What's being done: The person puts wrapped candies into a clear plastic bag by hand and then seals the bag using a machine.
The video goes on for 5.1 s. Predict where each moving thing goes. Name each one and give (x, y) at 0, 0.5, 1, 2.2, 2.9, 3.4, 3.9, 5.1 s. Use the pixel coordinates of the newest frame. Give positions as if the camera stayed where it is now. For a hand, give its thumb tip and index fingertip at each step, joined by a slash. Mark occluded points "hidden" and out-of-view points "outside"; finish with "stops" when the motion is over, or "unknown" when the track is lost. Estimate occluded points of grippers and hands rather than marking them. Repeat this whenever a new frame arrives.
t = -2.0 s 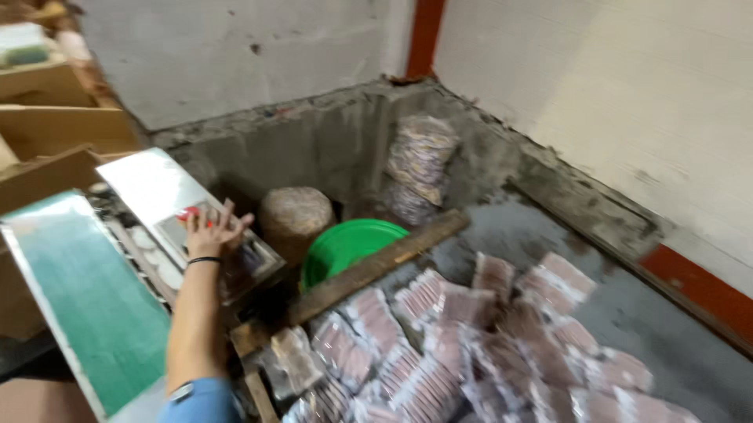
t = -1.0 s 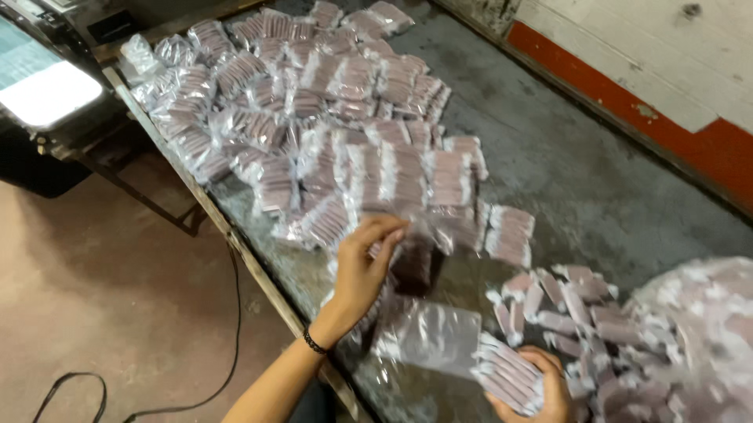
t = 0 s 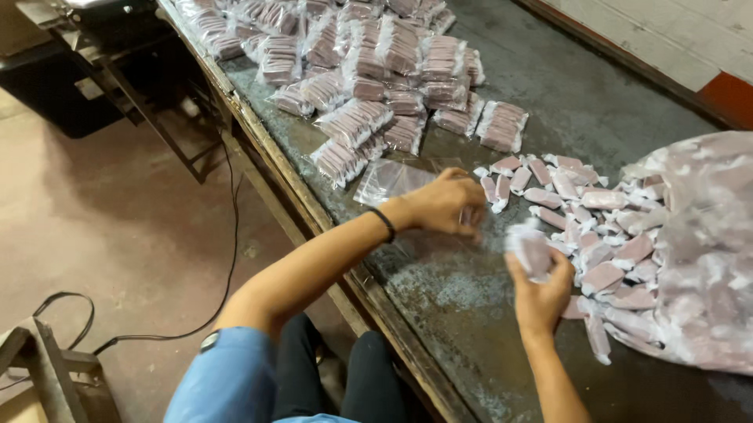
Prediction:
clear plastic bag: (453, 233) (452, 231) (464, 228) (478, 215) (469, 213) (496, 196) (522, 222) (499, 270)
bunch of pink wrapped candies: (529, 251) (545, 242) (482, 244) (513, 243) (510, 243) (536, 242) (547, 234) (495, 268)
left hand: (476, 242)/(471, 224) (460, 223)/(452, 222) (462, 224)/(457, 225) (494, 254)/(517, 227) (514, 262)/(531, 211) (525, 273)/(560, 236) (507, 243)/(479, 212) (446, 207)/(462, 209)
right hand: (508, 262)/(549, 253) (527, 245)/(557, 247) (469, 267)/(506, 235) (506, 251)/(529, 229) (512, 245)/(529, 231) (530, 235)/(560, 232) (517, 256)/(598, 232) (486, 325)/(545, 226)

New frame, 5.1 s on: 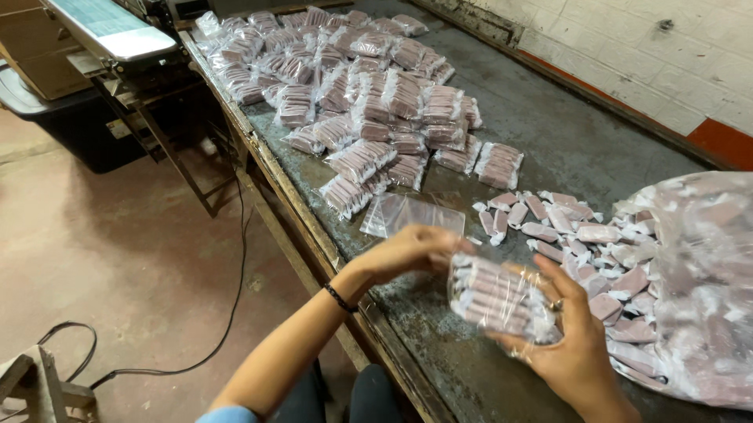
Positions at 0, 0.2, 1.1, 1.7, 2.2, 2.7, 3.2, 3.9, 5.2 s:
clear plastic bag: (500, 298) (485, 319) (480, 339) (469, 309) (436, 259) (433, 260) (435, 262) (436, 265) (443, 271)
bunch of pink wrapped candies: (497, 297) (480, 322) (466, 337) (453, 312) (416, 282) (414, 284) (415, 286) (416, 289) (419, 292)
bunch of pink wrapped candies: hidden hidden hidden hidden (574, 341) (491, 323) (505, 295) (529, 296) (495, 308)
left hand: (452, 242)/(466, 247) (482, 278)/(468, 289) (479, 294)/(486, 315) (455, 297)/(468, 292) (406, 261)/(431, 255) (404, 263)/(428, 256) (405, 264)/(428, 257) (407, 262)/(430, 265) (410, 272)/(434, 266)
right hand: (491, 351)/(536, 259) (481, 374)/(503, 270) (504, 344)/(509, 263) (498, 309)/(499, 270) (566, 365)/(580, 348) (495, 362)/(488, 327) (509, 316)/(502, 300) (531, 313)/(533, 299) (499, 303)/(492, 304)

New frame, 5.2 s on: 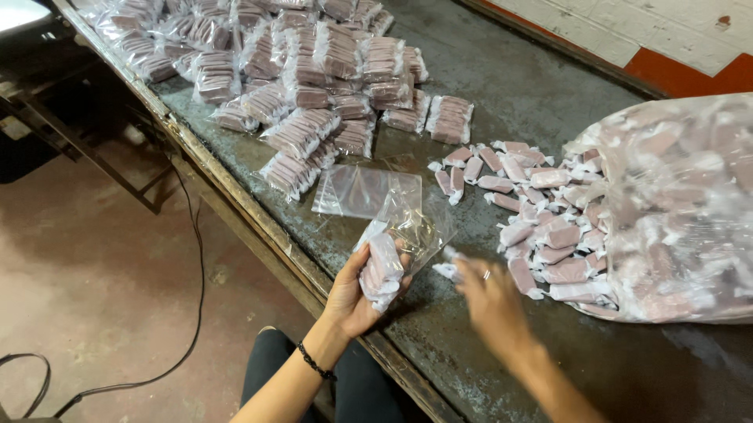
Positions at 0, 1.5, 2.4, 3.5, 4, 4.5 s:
clear plastic bag: (402, 241) (399, 241) (464, 179) (457, 180) stops
bunch of pink wrapped candies: (381, 267) (379, 266) (449, 196) (442, 199) stops
bunch of pink wrapped candies: (459, 268) (461, 258) (451, 256) (452, 253) (456, 250) (458, 247)
left hand: (368, 248)/(392, 236) (366, 240)/(392, 243) (449, 176)/(456, 183) (441, 169)/(454, 177) (441, 171)/(460, 176) (436, 167)/(451, 173)
right hand: (462, 263)/(455, 263) (455, 276)/(479, 252) (448, 275)/(466, 230) (444, 273)/(466, 238) (447, 270)/(478, 226) (449, 269)/(471, 228)

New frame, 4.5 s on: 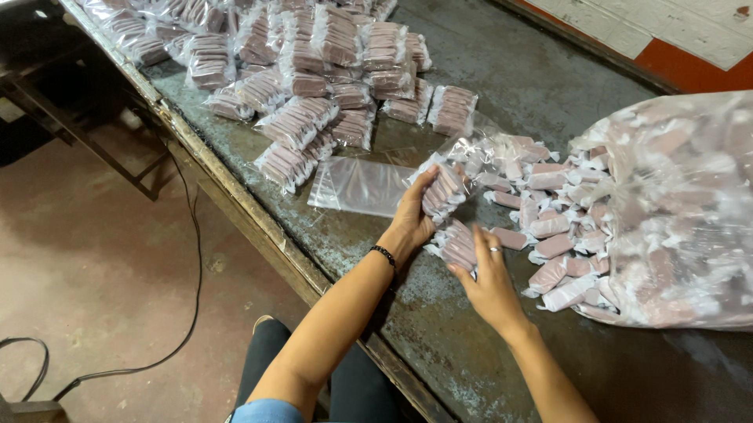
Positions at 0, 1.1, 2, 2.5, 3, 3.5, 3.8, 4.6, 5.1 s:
clear plastic bag: (459, 172) (490, 217) (494, 246) (493, 259) (489, 283) (492, 273) (503, 263) (512, 235) (482, 258)
bunch of pink wrapped candies: (441, 192) (457, 215) (461, 236) (464, 246) (467, 264) (470, 258) (477, 253) (490, 245) (472, 271)
bunch of pink wrapped candies: (459, 247) (649, 230) (525, 262) (518, 274) (509, 302) (508, 285) (526, 267) (537, 226) (492, 247)
left hand: (439, 163)/(453, 169) (467, 195)/(480, 197) (478, 227)/(484, 228) (478, 241)/(485, 235) (487, 266)/(497, 265) (491, 258)/(500, 257) (489, 249)/(504, 250) (473, 192)/(503, 189) (505, 215)/(507, 204)
right hand: (449, 268)/(472, 228) (619, 246)/(691, 218) (518, 288)/(534, 241) (517, 312)/(519, 254) (518, 334)/(503, 273) (522, 309)/(511, 253) (560, 276)/(550, 239) (558, 230)/(575, 199) (500, 258)/(495, 247)

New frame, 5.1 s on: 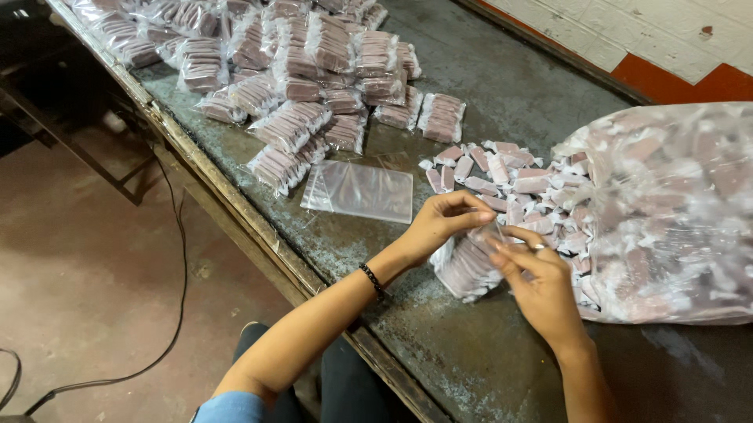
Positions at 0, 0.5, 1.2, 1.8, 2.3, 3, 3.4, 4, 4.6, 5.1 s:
clear plastic bag: (473, 261) (470, 279) (387, 267) (327, 286) (371, 221) (212, 101) (117, 48) (120, 45) (126, 34) outside
bunch of pink wrapped candies: (464, 274) (460, 297) (382, 290) (323, 309) (377, 203) (212, 84) (118, 37) (121, 46) (123, 40) outside
bunch of pink wrapped candies: (482, 250) (480, 270) (392, 257) (331, 269) (370, 235) (211, 113) (118, 57) (119, 41) (128, 31) outside
left hand: (495, 219)/(497, 208) (502, 257)/(497, 242) (387, 238)/(390, 214) (315, 243)/(307, 244) (324, 226)/(309, 247) (163, 76)/(156, 93) (99, 49)/(92, 58) (118, 54)/(108, 59) outside/(120, 9) outside
right hand: (490, 260)/(486, 250) (524, 257)/(531, 236) (419, 219)/(420, 226) (369, 236)/(369, 240) (416, 239)/(424, 270) (268, 130)/(277, 136) (134, 71)/(140, 56) (89, 25)/(108, 21) (150, 35)/(147, 42) outside

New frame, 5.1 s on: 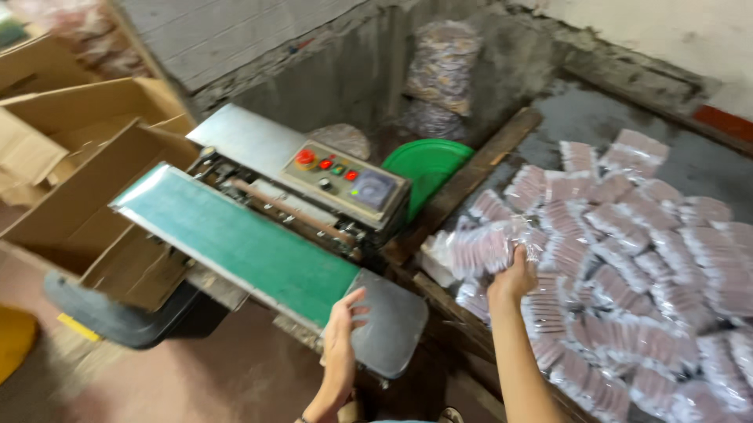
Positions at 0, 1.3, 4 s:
clear plastic bag: (482, 250) (344, 254) hidden
bunch of pink wrapped candies: (464, 253) (346, 279) hidden
bunch of pink wrapped candies: (500, 247) (345, 250) hidden
left hand: (342, 305)/(362, 289) (330, 225)/(326, 228) unknown
right hand: (520, 245)/(517, 249) (356, 242)/(372, 260) outside

